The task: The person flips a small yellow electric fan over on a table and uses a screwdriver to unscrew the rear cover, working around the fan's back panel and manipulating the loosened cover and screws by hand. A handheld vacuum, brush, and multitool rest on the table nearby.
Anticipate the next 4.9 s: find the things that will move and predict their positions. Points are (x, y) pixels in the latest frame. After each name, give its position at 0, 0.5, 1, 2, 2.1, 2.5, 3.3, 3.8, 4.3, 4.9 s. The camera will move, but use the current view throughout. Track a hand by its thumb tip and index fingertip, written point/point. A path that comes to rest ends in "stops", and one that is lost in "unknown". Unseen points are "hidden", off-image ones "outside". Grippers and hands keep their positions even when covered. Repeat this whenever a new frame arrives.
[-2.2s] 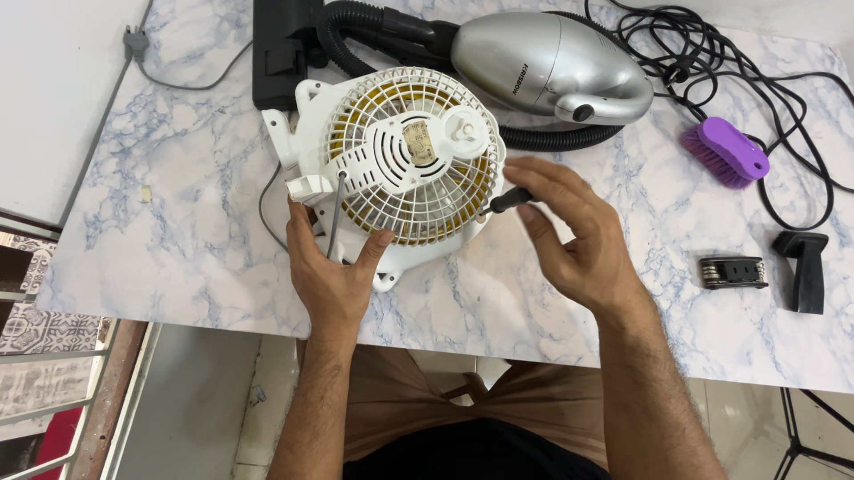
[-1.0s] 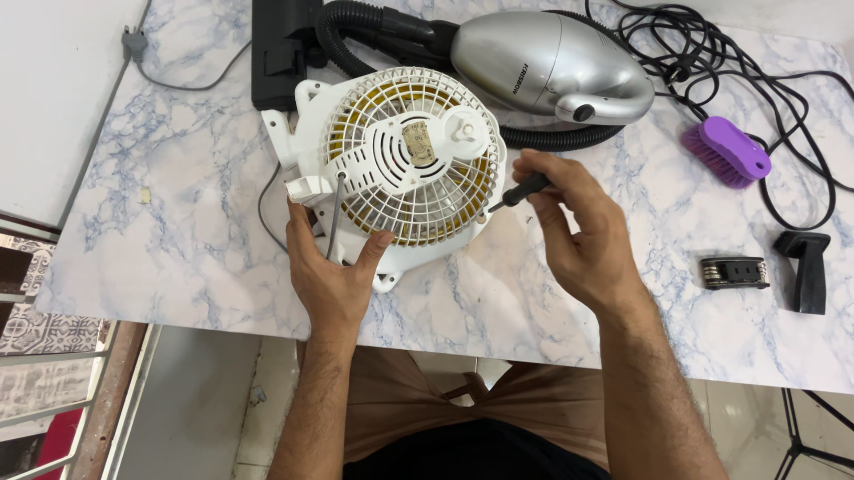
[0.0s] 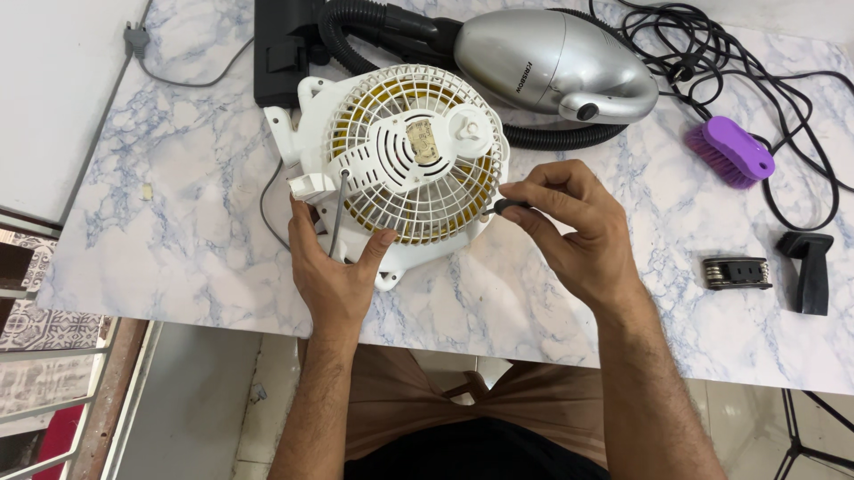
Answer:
right hand: (508, 217)/(504, 187) (506, 221)/(501, 189) (513, 220)/(510, 180) (527, 210)/(516, 179) (514, 219)/(509, 186) (511, 225)/(511, 181) (525, 205)/(509, 172) (525, 196)/(505, 165) (524, 197)/(504, 160) (508, 206)/(497, 167)

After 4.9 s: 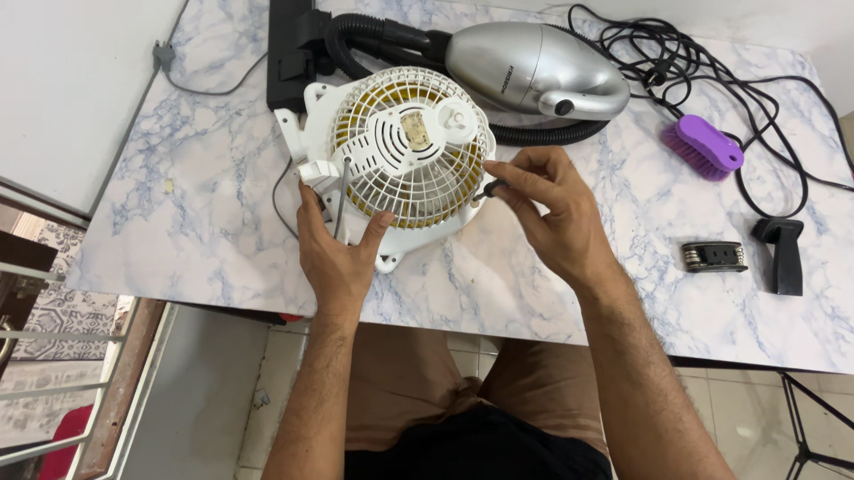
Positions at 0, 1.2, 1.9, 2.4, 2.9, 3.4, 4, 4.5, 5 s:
black-handled screwdriver: (494, 188) (532, 198) (480, 235) (487, 234) (483, 236) (482, 238) (489, 239) (491, 239) (484, 245)
left hand: (393, 215)/(302, 182) (385, 225)/(298, 186) (417, 233)/(337, 218) (425, 230)/(345, 216) stops
right hand: (497, 197)/(485, 160) (527, 204)/(535, 171) (482, 239)/(486, 213) (489, 239)/(493, 215) (483, 248)/(487, 221) (486, 247)/(479, 223) (487, 254)/(485, 219) (503, 249)/(489, 218) (482, 273)/(474, 234)

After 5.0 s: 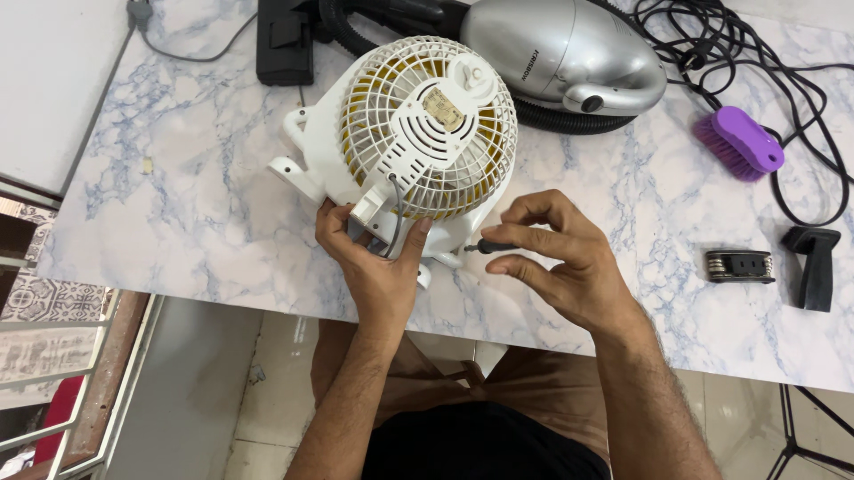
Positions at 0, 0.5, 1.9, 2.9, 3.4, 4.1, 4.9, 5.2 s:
right hand: (490, 275)/(483, 234) (498, 259)/(488, 228) (497, 263)/(484, 235) (492, 254)/(482, 219) (502, 248)/(498, 207) (503, 242)/(496, 209) (501, 255)/(500, 216) (505, 246)/(498, 211)

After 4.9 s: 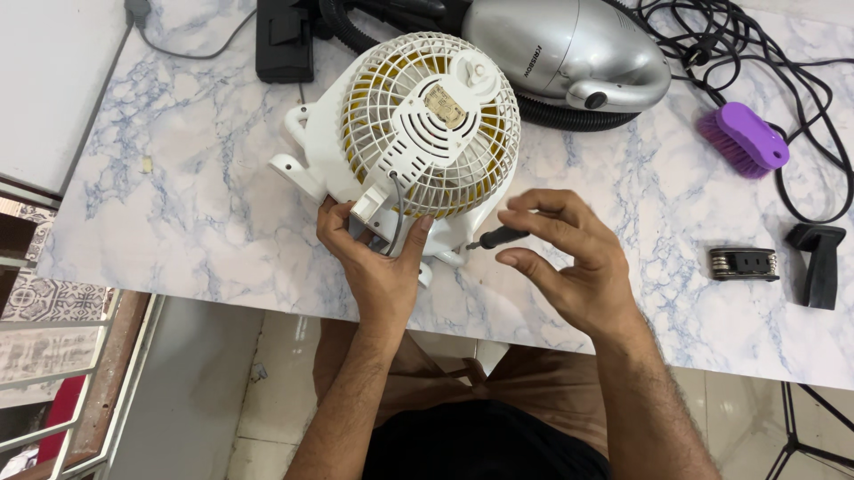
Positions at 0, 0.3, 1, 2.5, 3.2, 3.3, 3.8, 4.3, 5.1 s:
black-handled screwdriver: (498, 237) (497, 233) (497, 234) (493, 255) (503, 256) (517, 248) (565, 226) (581, 214) (568, 199)
left hand: (429, 220)/(349, 198) (427, 221)/(349, 198) (428, 219)/(349, 197) (390, 225)/(359, 208) (376, 230)/(356, 211) (373, 232)/(357, 210) (368, 230)/(343, 203) (358, 208)/(316, 164) (455, 227)/(474, 217)
right hand: (503, 253)/(502, 214) (507, 244)/(500, 209) (513, 243)/(504, 206) (472, 259)/(478, 248) (483, 258)/(483, 248) (502, 246)/(502, 239) (550, 226)/(545, 211) (561, 212)/(558, 195) (545, 192)/(544, 168)

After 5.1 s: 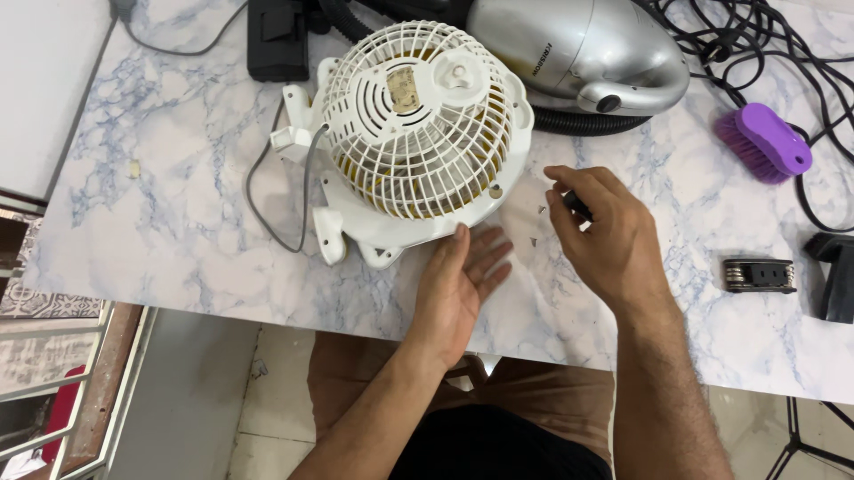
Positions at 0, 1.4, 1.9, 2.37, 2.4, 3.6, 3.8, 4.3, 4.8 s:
small white and yellow electric fan: (415, 131) (375, 156) (375, 153) (394, 159) stops
black-handled screwdriver: (576, 205) (574, 191) (560, 175) (542, 214) (539, 217) (509, 226) stops
left hand: (457, 233)/(477, 220) (287, 220)/(261, 198) (444, 237)/(352, 151) (452, 256)/(404, 182) (451, 255)/(404, 183) (457, 244)/(413, 208) stops
right hand: (552, 198)/(551, 172) (569, 203)/(549, 152) (562, 177)/(573, 143) (545, 219)/(560, 187) (542, 223)/(557, 190) (495, 247)/(506, 215) (500, 246)/(502, 204) (505, 238)/(497, 190) (499, 243)/(500, 186)

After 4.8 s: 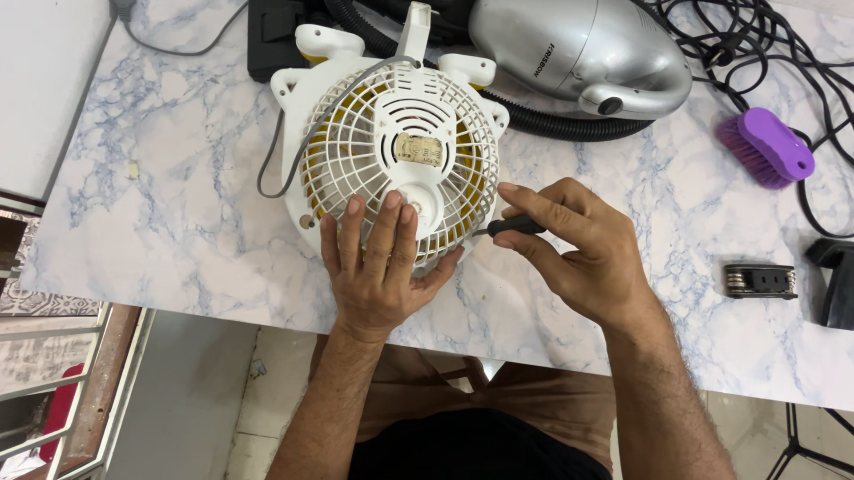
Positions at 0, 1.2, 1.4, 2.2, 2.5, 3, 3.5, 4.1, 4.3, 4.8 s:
right hand: (499, 247)/(500, 189) (511, 243)/(498, 208) (495, 258)/(493, 213) (491, 251)/(489, 217) (509, 243)/(499, 212) (504, 244)/(497, 216) (498, 249)/(494, 213) (508, 234)/(493, 210) (526, 235)/(508, 201) (505, 243)/(499, 197)

